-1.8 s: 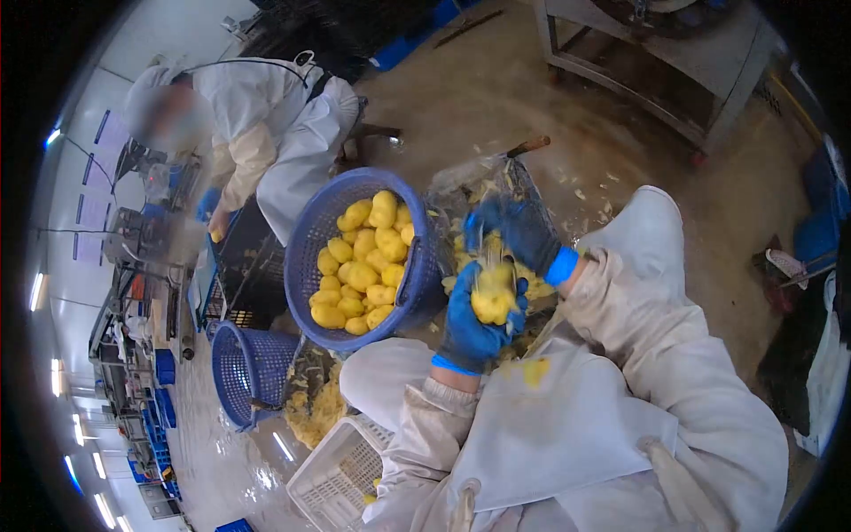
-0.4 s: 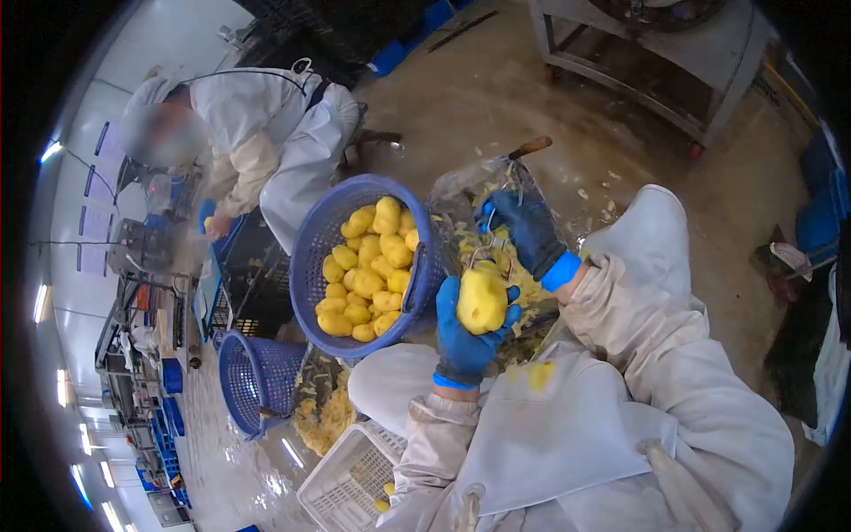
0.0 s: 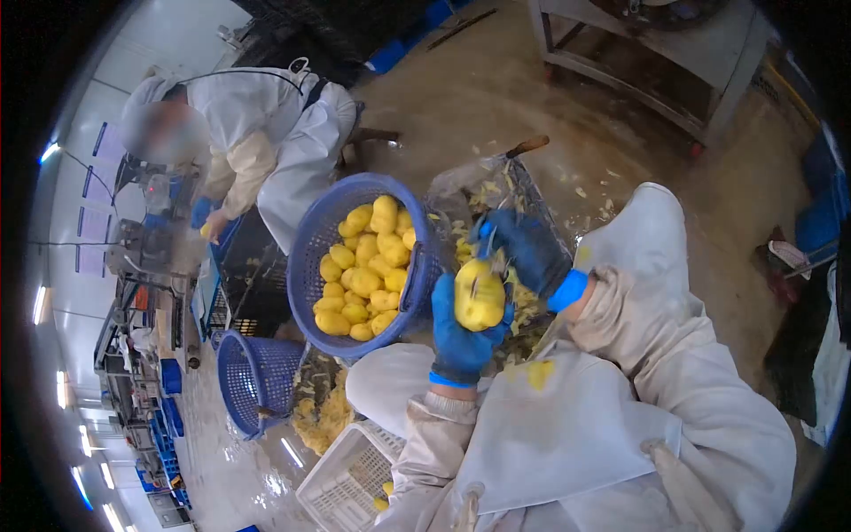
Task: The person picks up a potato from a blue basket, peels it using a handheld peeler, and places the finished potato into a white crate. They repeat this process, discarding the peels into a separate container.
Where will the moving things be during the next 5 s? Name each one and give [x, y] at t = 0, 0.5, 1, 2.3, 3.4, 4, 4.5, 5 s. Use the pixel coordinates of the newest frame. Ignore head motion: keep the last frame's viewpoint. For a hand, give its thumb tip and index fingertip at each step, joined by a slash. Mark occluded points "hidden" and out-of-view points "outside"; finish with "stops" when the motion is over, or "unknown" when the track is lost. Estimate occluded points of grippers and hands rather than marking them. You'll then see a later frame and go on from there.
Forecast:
yellow potato with brown spot: [479, 295] [487, 297] [484, 302] [480, 283] [499, 307] [488, 310] stops
metal wire peeler: [488, 255] [493, 239] [524, 201] [506, 255] [526, 220] [524, 222] [514, 228] [520, 230]
left hand: [445, 281]/[485, 267] [456, 277]/[487, 263] [452, 281]/[487, 267] [456, 280]/[469, 260] [492, 312]/[499, 283] [460, 298]/[494, 287] [469, 306]/[481, 289] [502, 322]/[453, 284]
right hand: [507, 198]/[494, 214] [497, 201]/[488, 214] [518, 177]/[505, 190] [520, 208]/[506, 220] [527, 187]/[517, 199] [528, 194]/[510, 204] [514, 193]/[498, 209] [511, 209]/[497, 226]

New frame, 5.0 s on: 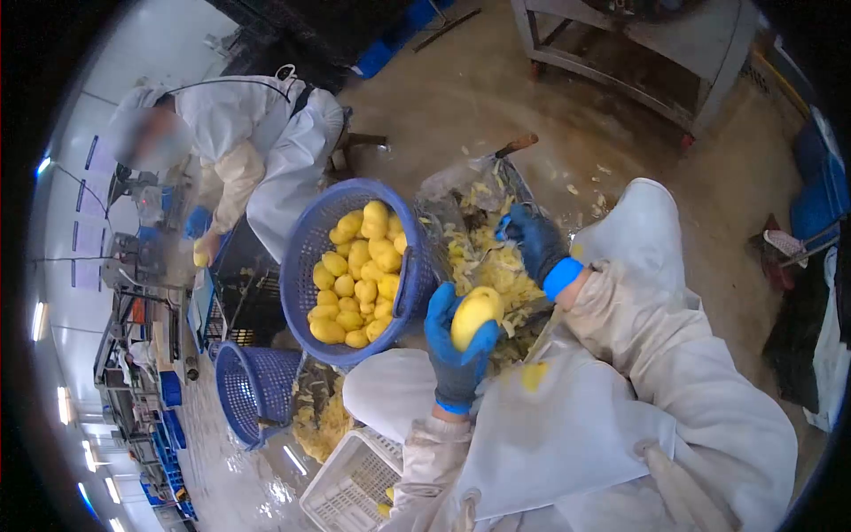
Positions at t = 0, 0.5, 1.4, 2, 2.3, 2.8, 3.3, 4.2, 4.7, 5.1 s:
metal wire peeler: [511, 231] [502, 243] [509, 237] [480, 266] [481, 266] [479, 256] [517, 210] [506, 221] [488, 250] [526, 201]
left hand: [496, 326]/[445, 290] [501, 325]/[437, 282] [479, 325]/[435, 283] [437, 304]/[465, 284] [449, 302]/[471, 282] [446, 304]/[478, 286] [431, 297]/[470, 276] [445, 288]/[473, 273] [451, 287]/[475, 269] [445, 293]/[466, 274]
right hand: [501, 210]/[487, 228] [499, 215]/[489, 233] [511, 207]/[495, 220] [504, 205]/[486, 218] [494, 209]/[482, 220] [491, 208]/[481, 220] [521, 180]/[507, 192] [506, 196]/[492, 211] [496, 202]/[486, 215] [528, 174]/[512, 186]

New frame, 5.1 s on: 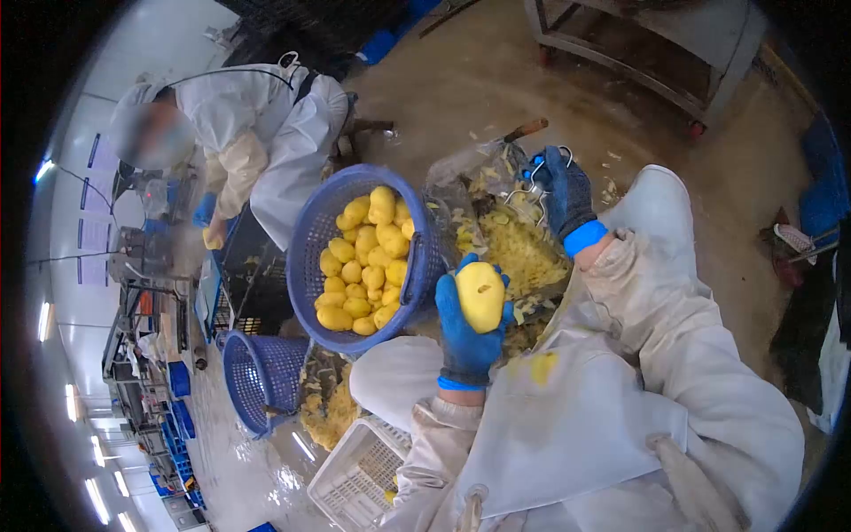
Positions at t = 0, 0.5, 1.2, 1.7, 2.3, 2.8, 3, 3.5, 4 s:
yellow potato with brown spot: [480, 297] [484, 302] [491, 298] [489, 289] [486, 289] [486, 291] [495, 298] [493, 299] [461, 294]
metal wire peeler: [537, 186] [521, 204] [497, 241] [495, 258] [499, 236] [504, 251] [494, 259] [507, 222] [535, 114]
left hand: [454, 281]/[475, 262] [457, 285]/[487, 270] [461, 280]/[491, 272] [462, 274]/[480, 265] [465, 277]/[498, 267] [490, 312]/[482, 264] [501, 322]/[494, 273] [505, 323]/[494, 272] [446, 289]/[457, 263]
right hand: [538, 159]/[523, 170] [517, 176]/[502, 191] [510, 187]/[494, 205] [509, 200]/[496, 211] [514, 183]/[502, 197] [502, 206]/[489, 221] [484, 215]/[476, 233] [510, 186]/[501, 198] [525, 100]/[516, 101]

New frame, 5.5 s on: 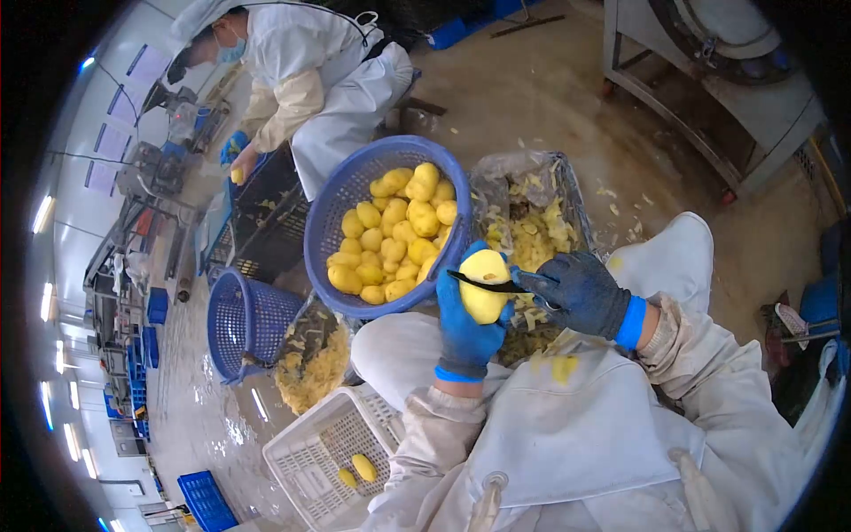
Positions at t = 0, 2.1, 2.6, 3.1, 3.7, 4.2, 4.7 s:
yellow potato with brown spot: [484, 285] [305, 380] hidden hidden hidden hidden hidden
large oval yellow potato: [344, 279] [344, 279] [344, 279] [343, 260] [336, 267] [452, 217] [528, 277]
metal wire peeler: hidden hidden hidden hidden hidden [543, 128] [525, 246]
curved knife with wooden handle: [512, 286] [577, 197] [573, 174] [579, 156] [566, 152] [569, 151] [574, 150]
left hand: [471, 281]/[484, 251] [288, 381]/[295, 366] [346, 288]/[335, 266] [351, 273]/[346, 272] [332, 259]/[332, 255] [418, 209]/[455, 193] [501, 248]/[531, 243]
right hand: [544, 300]/[517, 278] [577, 212]/[575, 203] [571, 184]/[571, 179] [584, 162]/[582, 160] [579, 152]/[578, 151] [554, 82]/[530, 94] [514, 210]/[510, 220]

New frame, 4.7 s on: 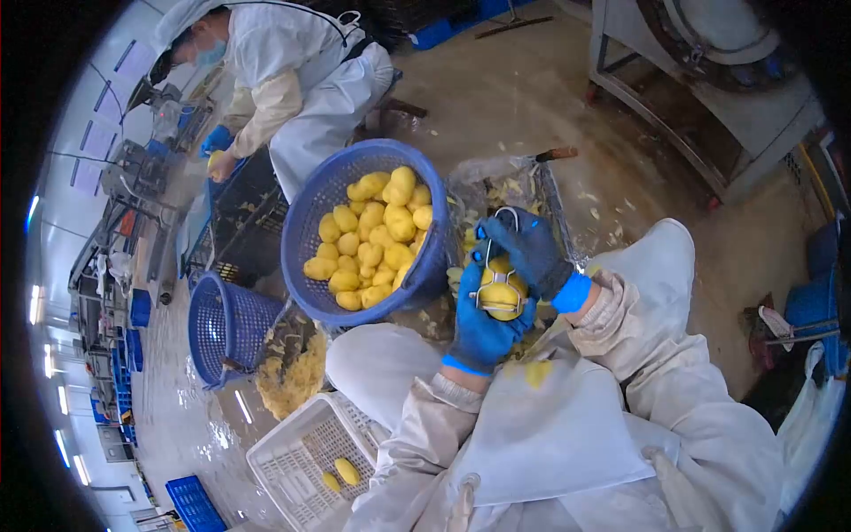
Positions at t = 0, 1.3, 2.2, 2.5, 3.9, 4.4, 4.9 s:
large oval yellow potato: [501, 290] [484, 296] [495, 295] [489, 286] [481, 279] [493, 286] [498, 300]
metal wire peeler: [499, 259] [538, 216] [505, 258] [503, 270] [531, 236] [533, 229] [548, 214]
left hand: [474, 260]/[505, 255] [455, 280]/[495, 270] [468, 277]/[489, 262] [466, 274]/[483, 263] [461, 267]/[481, 256] [476, 268]/[504, 262] [484, 283]/[499, 265]
right hand: [487, 223]/[483, 232] [542, 188]/[533, 190] [512, 217]/[515, 214] [544, 203]/[522, 214] [560, 190]/[540, 198] [554, 186]/[539, 189] [562, 179]/[544, 188]

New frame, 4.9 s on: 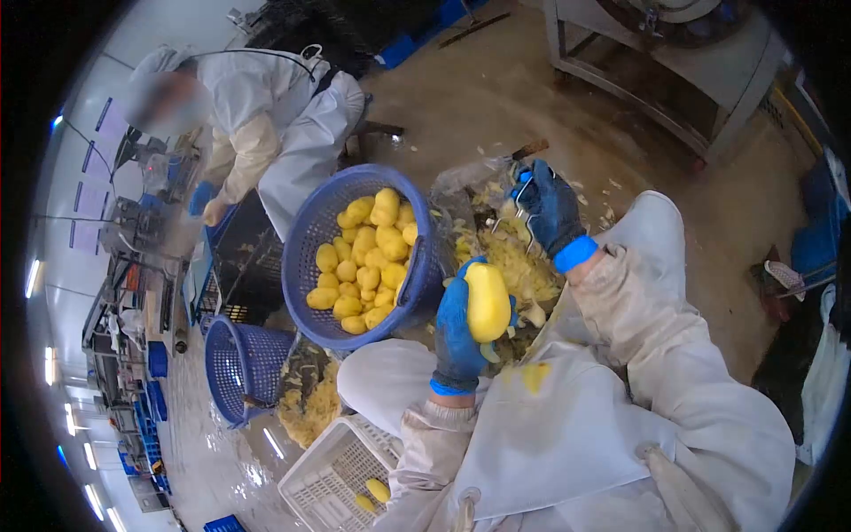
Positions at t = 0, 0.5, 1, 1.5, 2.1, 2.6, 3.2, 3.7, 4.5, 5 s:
metal wire peeler: [521, 210] [506, 229] [507, 232] [508, 228] [510, 236] [513, 226] [494, 265] [501, 232] [518, 202] [499, 236]
left hand: [466, 288]/[479, 269] [497, 307]/[448, 257] [499, 311]/[434, 260] [452, 286]/[488, 273] [444, 273]/[463, 269] [445, 271]/[472, 261] [453, 276]/[488, 264] [457, 282]/[483, 269] [445, 276]/[473, 264] [454, 281]/[487, 266]
right hand: [528, 173]/[513, 186] [512, 186]/[493, 203] [511, 193]/[497, 207] [517, 193]/[501, 203] [526, 196]/[504, 211] [518, 185]/[509, 186] [512, 196]/[495, 209] [509, 188]/[497, 198] [524, 171]/[510, 179] [506, 197]/[491, 212]

